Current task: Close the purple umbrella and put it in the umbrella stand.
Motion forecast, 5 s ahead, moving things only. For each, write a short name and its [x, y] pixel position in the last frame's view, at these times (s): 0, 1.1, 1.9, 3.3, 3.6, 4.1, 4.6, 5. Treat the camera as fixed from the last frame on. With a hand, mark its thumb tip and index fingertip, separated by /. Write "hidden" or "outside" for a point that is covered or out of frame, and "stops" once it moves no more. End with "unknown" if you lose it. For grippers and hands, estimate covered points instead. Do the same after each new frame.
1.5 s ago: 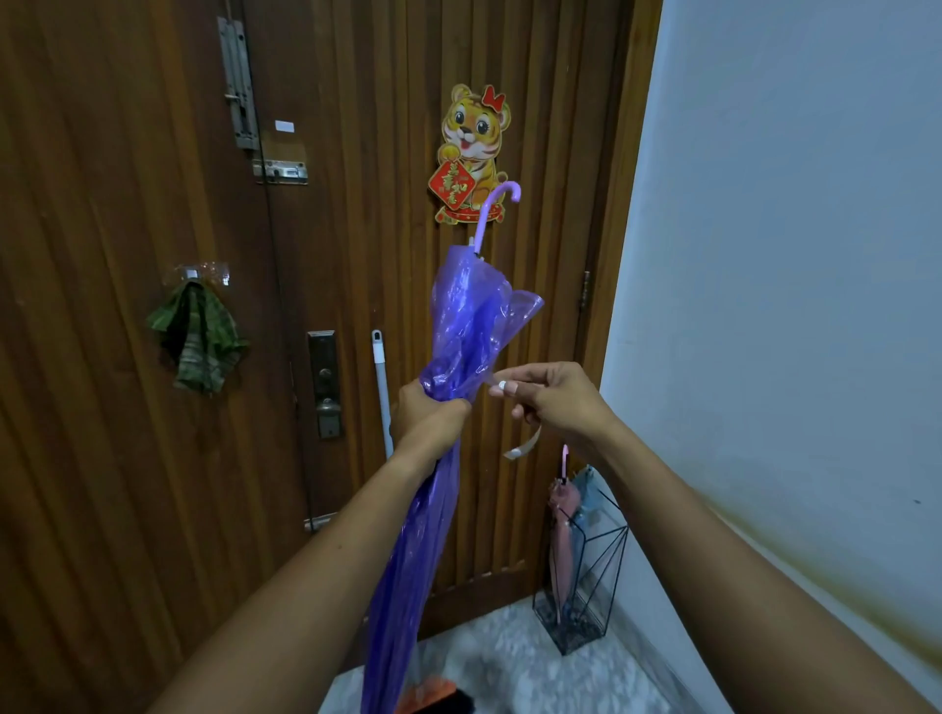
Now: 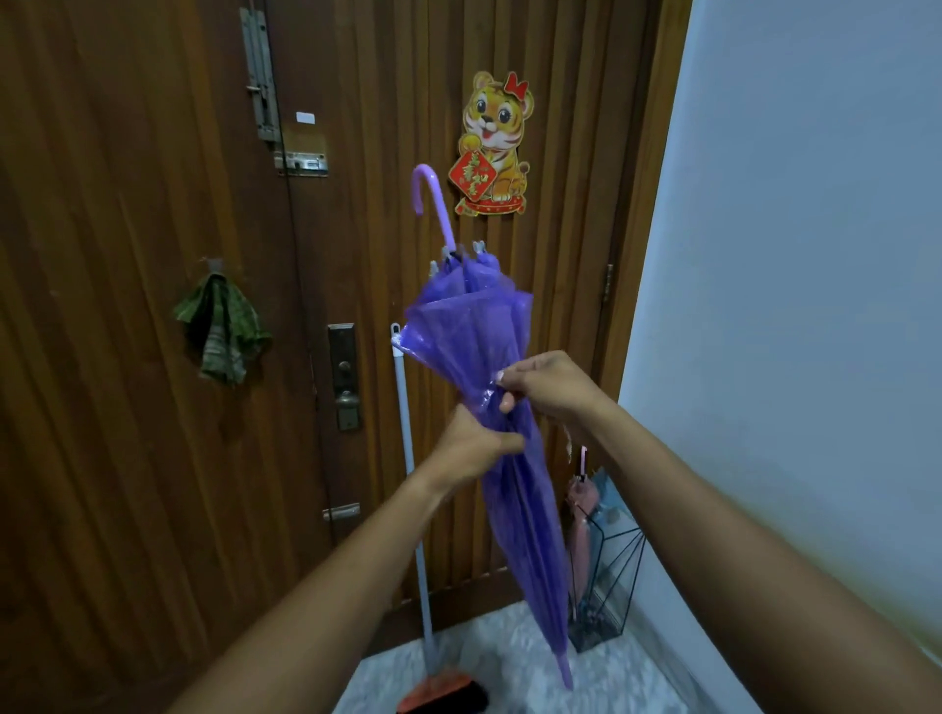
purple umbrella: [500, 427] [446, 466] [492, 436] [499, 455] [501, 411] [483, 403] [486, 432] [473, 405]
left hand: [522, 445]/[521, 416] [450, 400]/[490, 411] [462, 384]/[483, 375] [490, 435]/[515, 448] [530, 452]/[503, 380] [490, 435]/[503, 402] [484, 424]/[537, 432] [493, 426]/[478, 369]
right hand: [501, 376]/[493, 392] [469, 353]/[472, 380] [484, 367]/[511, 366] [495, 374]/[499, 362] [485, 366]/[498, 349] [510, 360]/[526, 372] [506, 360]/[510, 343] [464, 384]/[481, 377]

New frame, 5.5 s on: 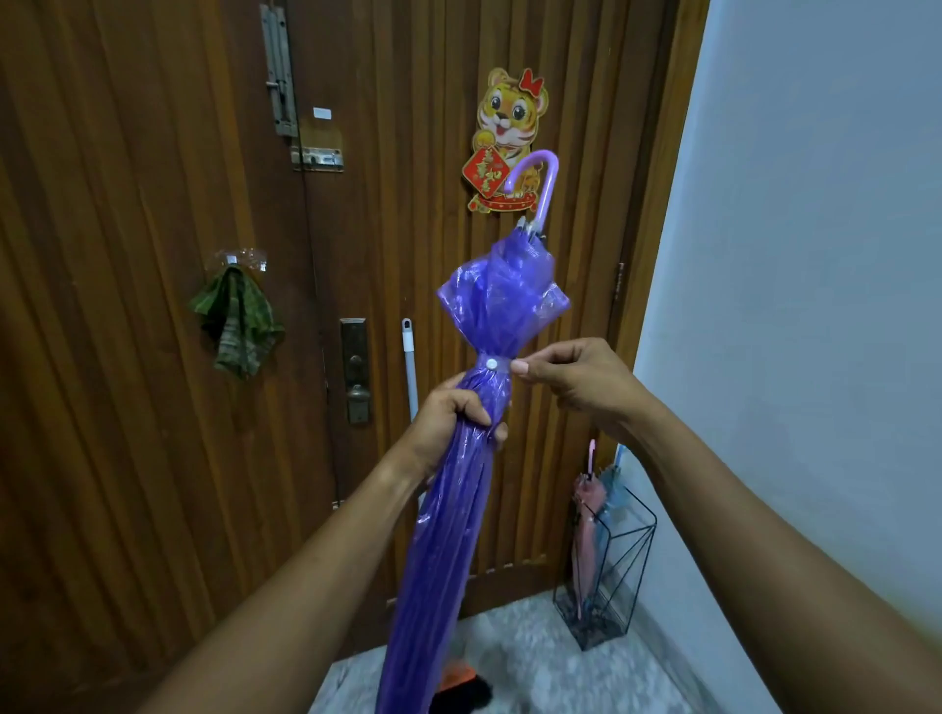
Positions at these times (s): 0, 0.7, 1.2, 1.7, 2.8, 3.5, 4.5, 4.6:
purple umbrella: [471, 439] [494, 402] [479, 432] [485, 421] [471, 447] [481, 430] [532, 397] [547, 389]
left hand: [486, 421]/[510, 386] [521, 416]/[498, 362] [487, 408]/[506, 365] [477, 354]/[497, 355] [448, 362]/[471, 357] [466, 344]/[494, 347] [525, 334]/[543, 339] [539, 329]/[557, 336]
right hand: [512, 365]/[516, 375] [493, 370]/[494, 372] [510, 373]/[511, 372] [505, 375]/[507, 368] [478, 393]/[484, 381] [487, 382]/[493, 377] [526, 363]/[531, 362] [546, 355]/[551, 355]

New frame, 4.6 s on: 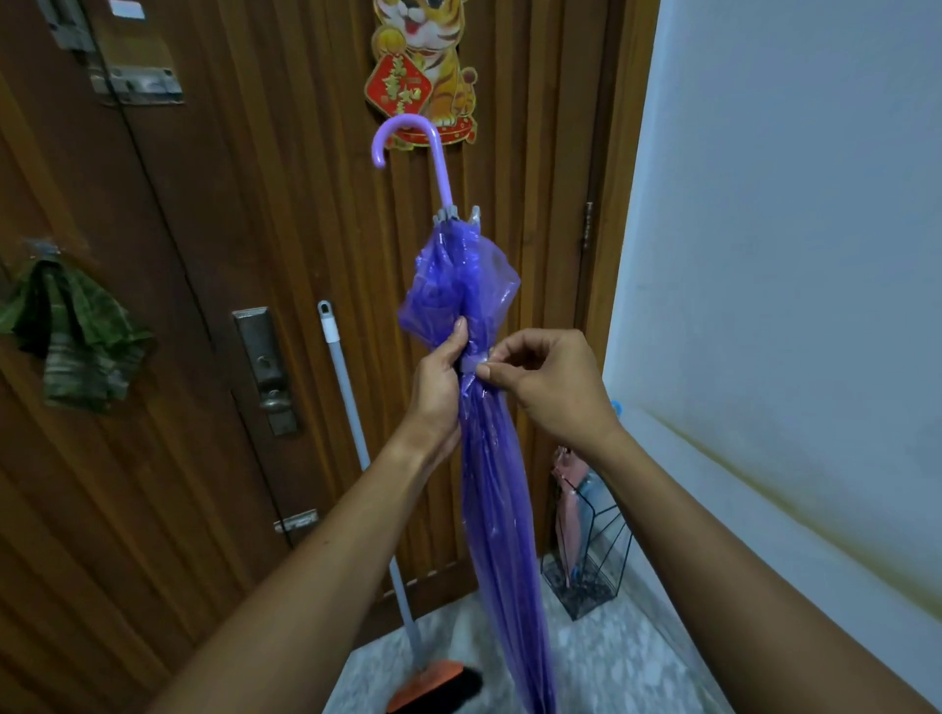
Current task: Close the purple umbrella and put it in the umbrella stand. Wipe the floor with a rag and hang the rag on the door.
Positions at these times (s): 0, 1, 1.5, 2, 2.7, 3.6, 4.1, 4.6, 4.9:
purple umbrella: [484, 415] [606, 304] [595, 292] [618, 323] [608, 427] [611, 457] [601, 454] stops
left hand: [467, 325]/[497, 330] [591, 255]/[615, 264] [603, 261]/[614, 262] [621, 318]/[618, 312] [608, 430]/[600, 426] [603, 456]/[596, 463] [507, 437]/[512, 433] [288, 434]/[295, 434] [192, 364]/[206, 357]
right hand: [478, 367]/[485, 366] [603, 287]/[601, 289] [600, 290]/[603, 278] [614, 337]/[623, 327] [609, 434]/[612, 435] [616, 459]/[624, 455] [532, 427]/[535, 428] [317, 393]/[319, 398] [234, 347]/[230, 346]

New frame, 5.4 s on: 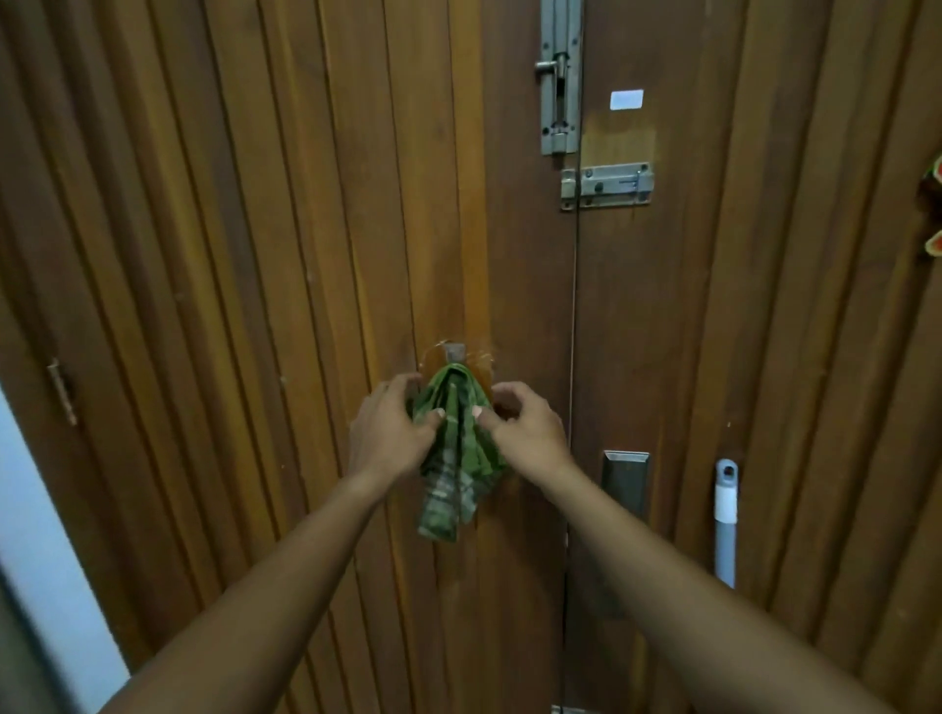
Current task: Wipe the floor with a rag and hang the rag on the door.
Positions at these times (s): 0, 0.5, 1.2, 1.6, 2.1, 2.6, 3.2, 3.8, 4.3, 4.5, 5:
green striped rag: [456, 442] [512, 414] hidden hidden outside outside outside hidden hidden hidden hidden
left hand: [444, 407]/[420, 378] [471, 340]/[484, 343] outside unknown
right hand: [471, 404]/[486, 392] [550, 352]/[547, 364] unknown

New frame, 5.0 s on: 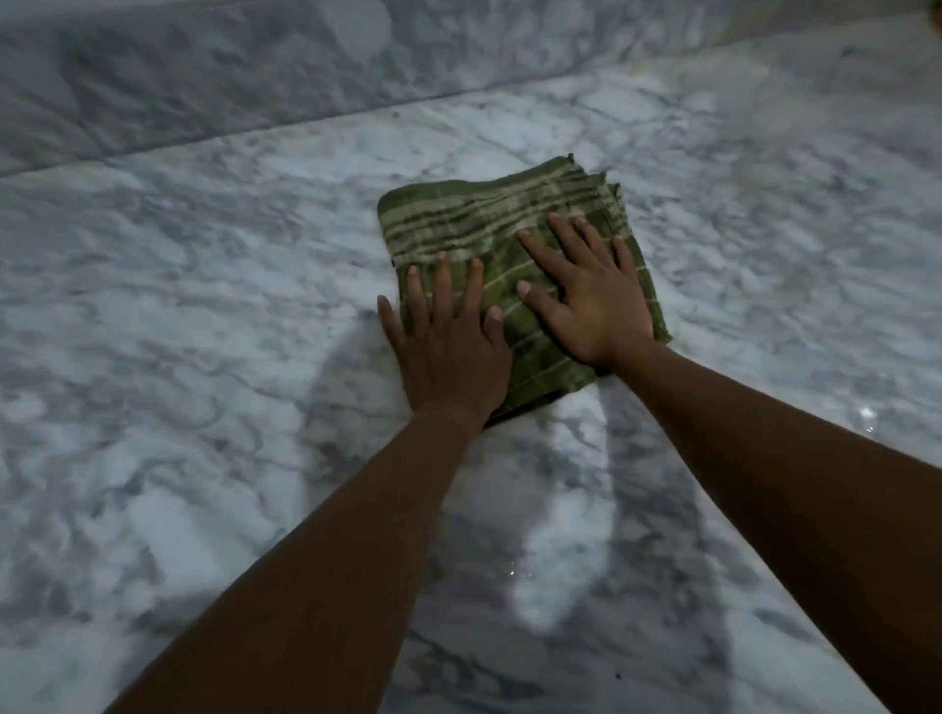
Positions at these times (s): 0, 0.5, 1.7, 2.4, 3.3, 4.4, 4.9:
green striped rag: [515, 283] [602, 403] [654, 356] [438, 560] outside outside outside
left hand: [492, 308]/[473, 261] [565, 433]/[557, 377] [623, 388]/[610, 333] [375, 594]/[375, 520] outside outside outside
right hand: [523, 283]/[527, 233] [608, 409]/[629, 349] [653, 359]/[676, 304] [412, 574]/[462, 492] outside outside/[35, 692] outside

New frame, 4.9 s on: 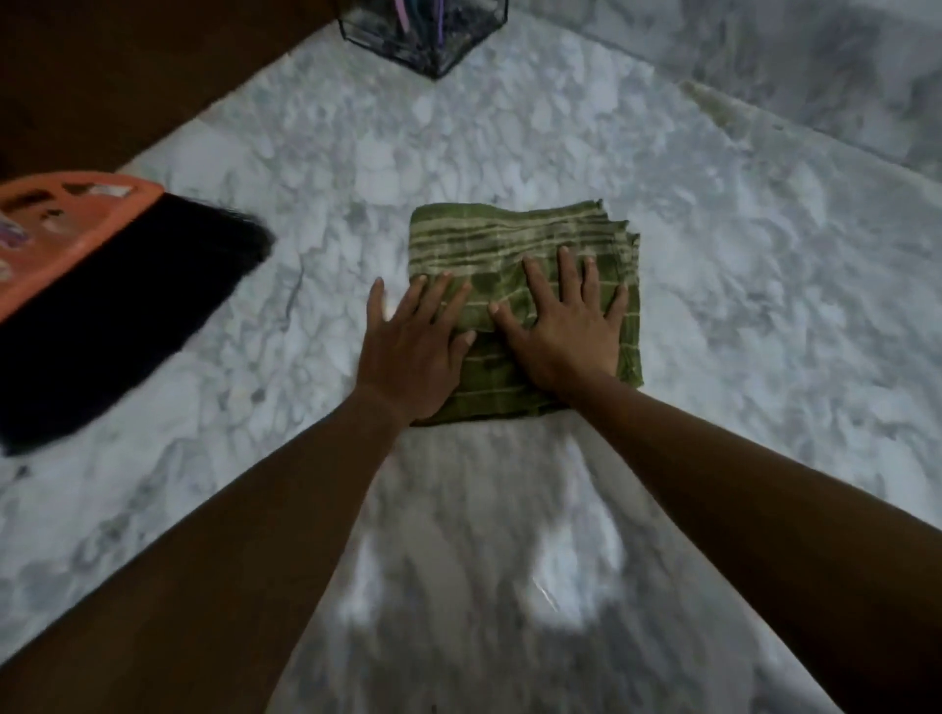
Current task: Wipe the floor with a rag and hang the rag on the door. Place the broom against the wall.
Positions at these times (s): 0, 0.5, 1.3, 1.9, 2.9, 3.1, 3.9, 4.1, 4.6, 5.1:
green striped rag: [512, 309] [362, 341] hidden hidden hidden hidden hidden hidden hidden hidden
left hand: [466, 333]/[456, 297] [339, 392]/[308, 366] unknown
right hand: [497, 302]/[533, 257] [344, 343]/[345, 287] unknown

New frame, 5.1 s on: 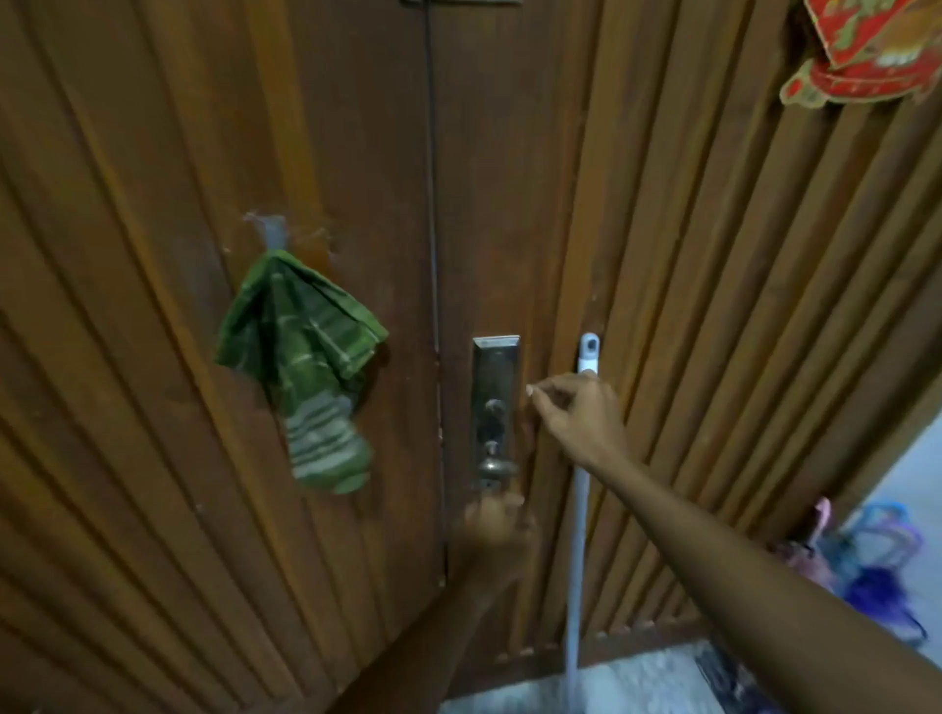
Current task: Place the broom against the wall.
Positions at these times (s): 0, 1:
broom with orange head: [577, 567] [698, 638]
left hand: [534, 533]/[530, 526] [755, 589]/[746, 585]
right hand: [531, 387]/[531, 399] [765, 525]/[771, 521]

